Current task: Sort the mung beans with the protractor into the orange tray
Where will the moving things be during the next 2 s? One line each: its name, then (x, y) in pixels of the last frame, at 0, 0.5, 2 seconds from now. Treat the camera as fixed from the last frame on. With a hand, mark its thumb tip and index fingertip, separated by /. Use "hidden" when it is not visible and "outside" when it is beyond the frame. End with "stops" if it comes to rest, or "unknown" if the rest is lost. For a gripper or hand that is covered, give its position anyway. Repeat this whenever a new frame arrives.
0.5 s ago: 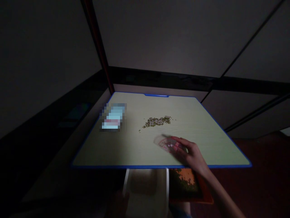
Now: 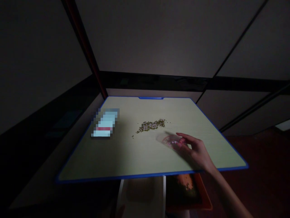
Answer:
clear pink protractor: (167, 139) (134, 143) (142, 131)
right hand: (178, 143)/(176, 136) (138, 144)/(141, 146) (147, 126)/(142, 132)

